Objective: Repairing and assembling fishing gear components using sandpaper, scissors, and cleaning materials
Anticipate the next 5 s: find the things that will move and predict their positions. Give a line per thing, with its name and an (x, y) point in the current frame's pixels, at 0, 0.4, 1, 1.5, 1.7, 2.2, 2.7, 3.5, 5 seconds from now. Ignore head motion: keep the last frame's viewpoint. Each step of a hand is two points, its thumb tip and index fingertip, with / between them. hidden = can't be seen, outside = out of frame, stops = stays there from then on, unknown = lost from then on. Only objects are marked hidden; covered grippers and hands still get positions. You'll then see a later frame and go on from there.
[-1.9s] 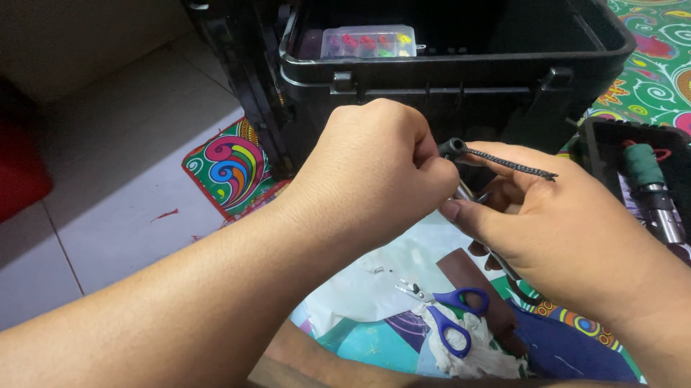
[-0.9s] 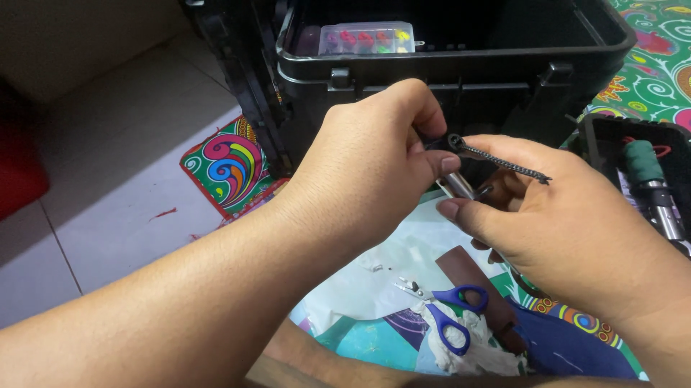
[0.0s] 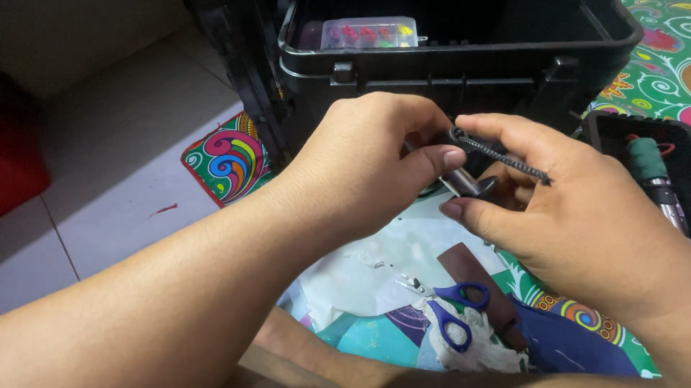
black and metal fish lip gripper: (466, 183) (462, 175) (466, 203) (466, 206) (463, 209) (458, 205) (459, 202) (450, 165) (462, 184)
black braided cord: (501, 158) (492, 131) (494, 177) (485, 181) (509, 207) (498, 161) (498, 161) (522, 119) (458, 135)
left hand: (446, 159)/(445, 150) (430, 138)/(436, 125) (451, 179)/(460, 161) (455, 188)/(453, 173) (462, 184)/(450, 169) (475, 173)/(450, 167) (474, 162)/(453, 162) (453, 160)/(430, 151) (419, 105)/(421, 165)
right hand: (460, 220)/(467, 128) (500, 202)/(506, 122) (503, 163)/(494, 153) (497, 168)/(482, 183) (502, 159)/(485, 173) (516, 153)/(495, 126) (507, 150)/(495, 150) (578, 96)/(575, 95) (490, 140)/(479, 146)

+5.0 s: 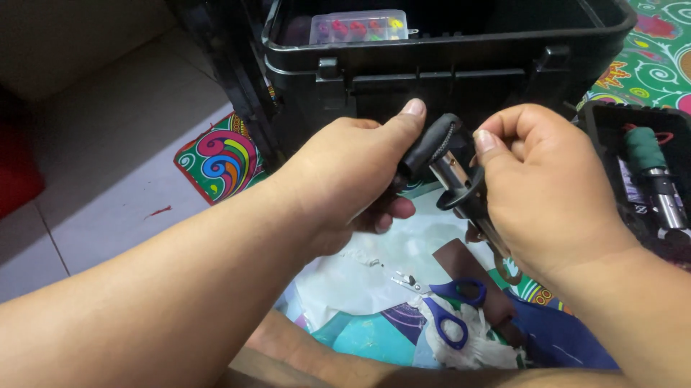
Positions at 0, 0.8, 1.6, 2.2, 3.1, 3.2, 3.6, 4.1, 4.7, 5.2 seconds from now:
black and metal fish lip gripper: (458, 185) (448, 180) (430, 192) (424, 196) (465, 249) (458, 244) (418, 244) (425, 250) (422, 251) (418, 251)
black braided cord: (453, 135) (416, 147) (460, 161) (464, 158) (471, 173) (469, 173) (468, 170) (475, 161) stops
left hand: (412, 106)/(416, 166) (394, 113)/(403, 131) (395, 164)/(401, 183) (384, 171)/(398, 189) (460, 188)/(459, 188) (461, 194)/(458, 193) (460, 188)/(454, 190) (465, 165)/(468, 175) (462, 167)/(466, 176) (464, 173)/(470, 175)
right hand: (486, 139)/(475, 146) (492, 134)/(488, 133) (489, 154)/(481, 160) (495, 148)/(487, 155) (490, 167)/(474, 171) (490, 166)/(470, 170) (489, 157)/(480, 165) (495, 143)/(487, 146) (507, 146)/(486, 121) (498, 156)/(484, 153)

